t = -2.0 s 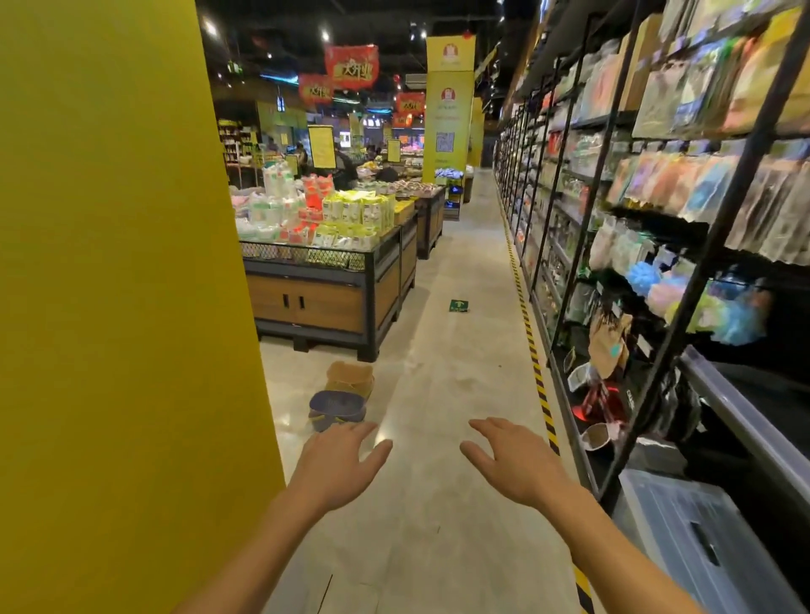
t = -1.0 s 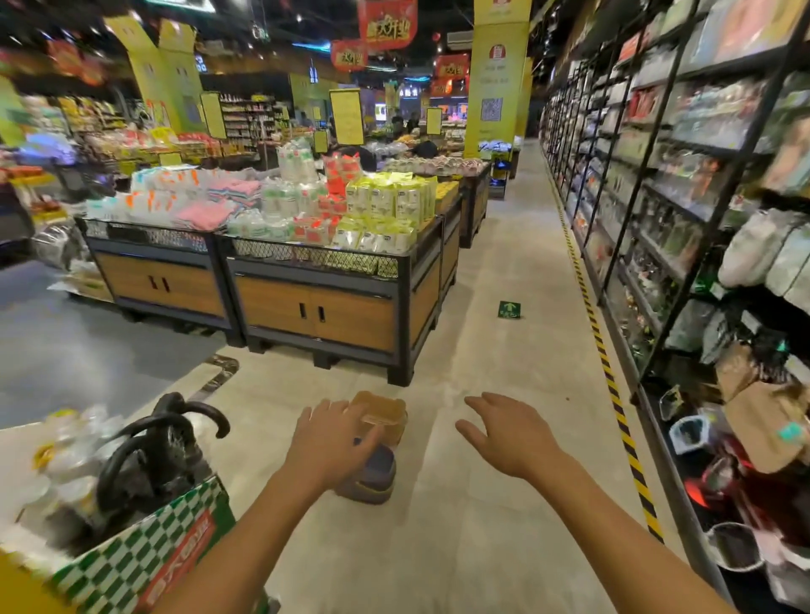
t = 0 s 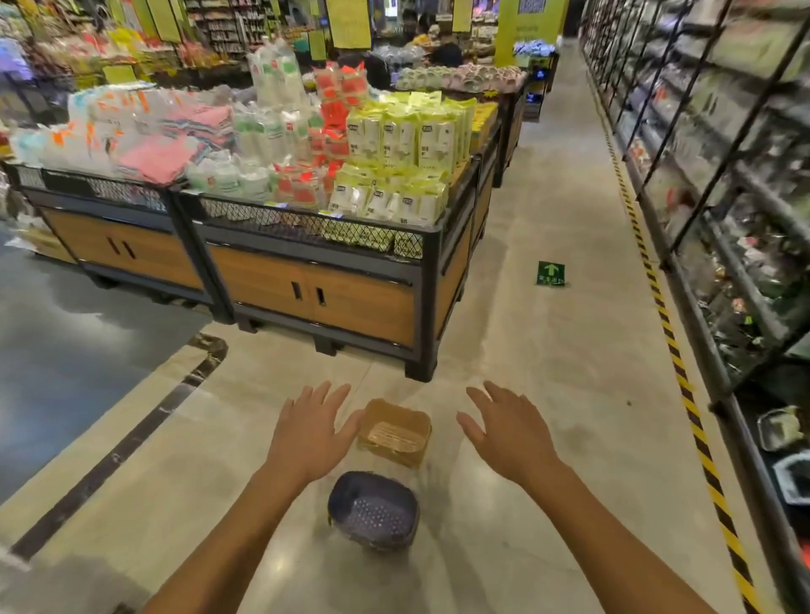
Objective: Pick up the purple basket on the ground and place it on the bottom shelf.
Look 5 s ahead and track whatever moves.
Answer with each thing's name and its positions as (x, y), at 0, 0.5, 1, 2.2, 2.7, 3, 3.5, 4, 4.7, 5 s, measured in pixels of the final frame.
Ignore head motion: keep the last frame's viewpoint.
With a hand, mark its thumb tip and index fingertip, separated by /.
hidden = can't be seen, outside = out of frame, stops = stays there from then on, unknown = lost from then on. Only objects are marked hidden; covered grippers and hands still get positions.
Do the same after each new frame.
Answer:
purple perforated basket with yellow handles: (373, 510) (373, 510) (373, 513) (514, 273) (651, 281) (791, 381) hidden hidden hidden hidden
left hand: (364, 410)/(348, 384) (335, 437)/(333, 432) (332, 475)/(335, 476) (441, 217)/(460, 242) (596, 201)/(614, 228) (733, 249)/(754, 298) unknown
right hand: (461, 412)/(469, 385) (422, 458)/(431, 455) (412, 504)/(415, 497) (635, 263)/(598, 279) outside/(808, 336) outside unknown

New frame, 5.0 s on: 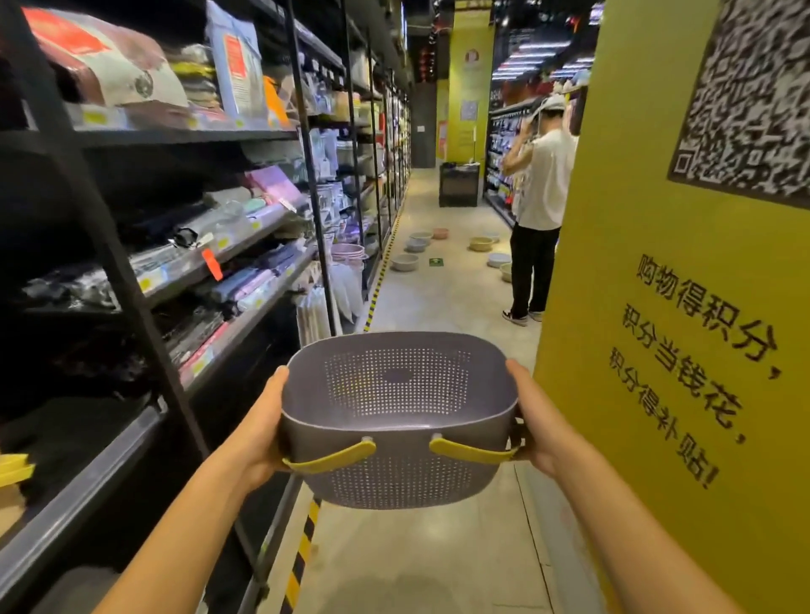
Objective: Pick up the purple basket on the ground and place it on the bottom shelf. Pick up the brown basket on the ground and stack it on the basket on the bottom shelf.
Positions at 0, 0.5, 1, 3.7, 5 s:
purple perforated basket with yellow handles: (400, 419) (458, 311) (434, 274) (327, 360) hidden
left hand: (287, 371)/(324, 390) (395, 279)/(409, 290) (385, 254)/(399, 263) (308, 378)/(310, 378) (442, 322)/(454, 344)
right hand: (506, 363)/(478, 384) (526, 280)/(510, 293) (486, 251)/(476, 262) (323, 341)/(320, 347) (396, 315)/(382, 342)

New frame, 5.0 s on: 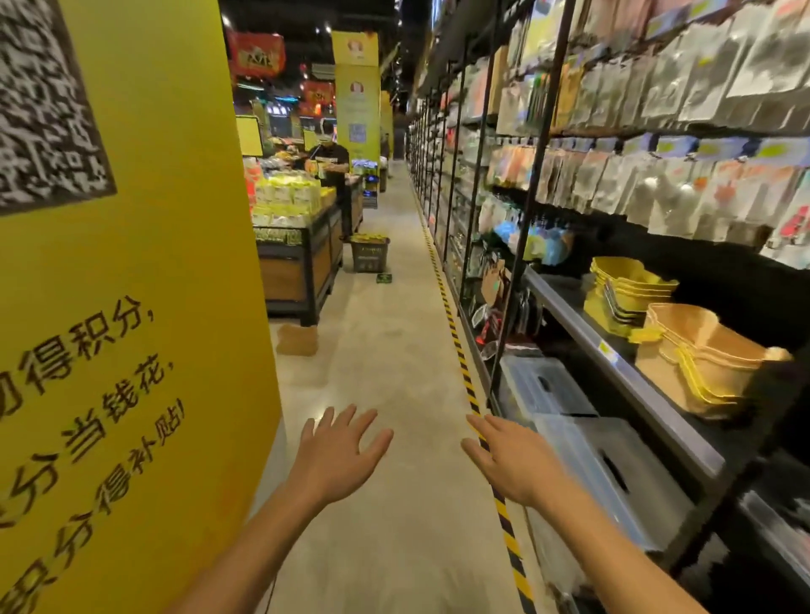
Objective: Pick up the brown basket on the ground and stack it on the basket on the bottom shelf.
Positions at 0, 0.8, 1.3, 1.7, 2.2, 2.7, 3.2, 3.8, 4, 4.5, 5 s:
brown slotted basket with yellow handles: (297, 339) (297, 339) (297, 339) (297, 339) (297, 339) (297, 339) (297, 339) (297, 339) (297, 339) (298, 339) (303, 285)
left hand: (390, 431)/(378, 408) (352, 306)/(342, 301) (359, 269)/(350, 269) (337, 246)/(330, 248) (321, 226)/(313, 233) (318, 224)/(312, 225) (297, 227)/(293, 229) (278, 255)/(276, 258) (279, 281)/(277, 285) (280, 326)/(286, 330) (283, 272)/(289, 275)
right hand: (465, 437)/(470, 414) (396, 303)/(400, 300) (391, 264)/(393, 268) (367, 241)/(370, 248) (344, 232)/(346, 232) (342, 225)/(342, 226) (323, 227)/(325, 228) (309, 258)/(313, 262) (309, 287)/(314, 290) (315, 327)/(312, 327) (321, 272)/(319, 274)

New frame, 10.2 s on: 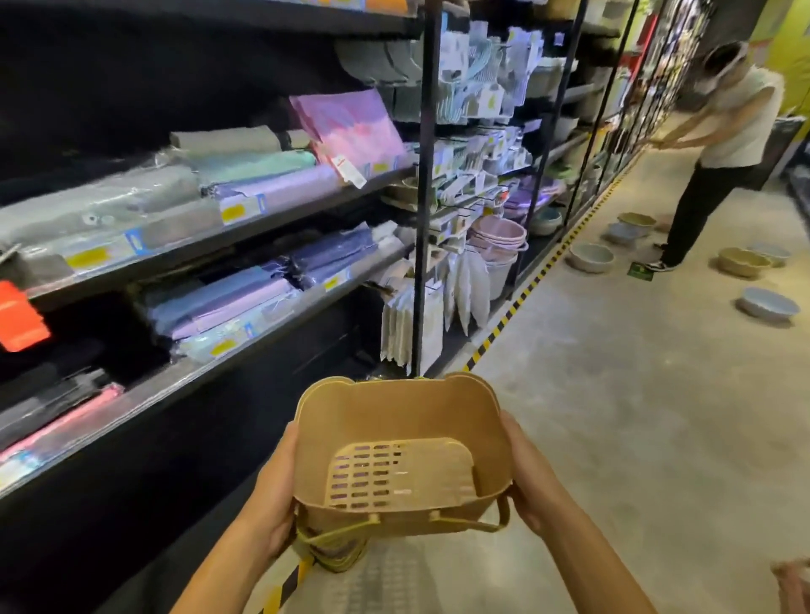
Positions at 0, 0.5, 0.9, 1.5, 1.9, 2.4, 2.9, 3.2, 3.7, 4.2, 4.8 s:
brown slotted basket with yellow handles: (402, 456) (339, 375) (333, 387) (338, 445) (340, 451) stops
left hand: (306, 421)/(336, 435) (261, 377)/(286, 385) (268, 413)/(293, 411) (287, 472)/(306, 473) (294, 484)/(305, 477) (313, 525)/(305, 523) outside/(316, 583) (360, 555)/(319, 547) (372, 533)/(319, 532) (347, 513)/(315, 518) (343, 509)/(314, 516)
right hand: (498, 405)/(465, 424) (390, 326)/(377, 344) (361, 337)/(353, 352) (360, 398)/(356, 407) (368, 406)/(363, 408) (398, 415)/(394, 414) (407, 476)/(406, 462) (402, 488)/(397, 463) (388, 510)/(380, 470) (372, 494)/(367, 463) (363, 482)/(363, 458)

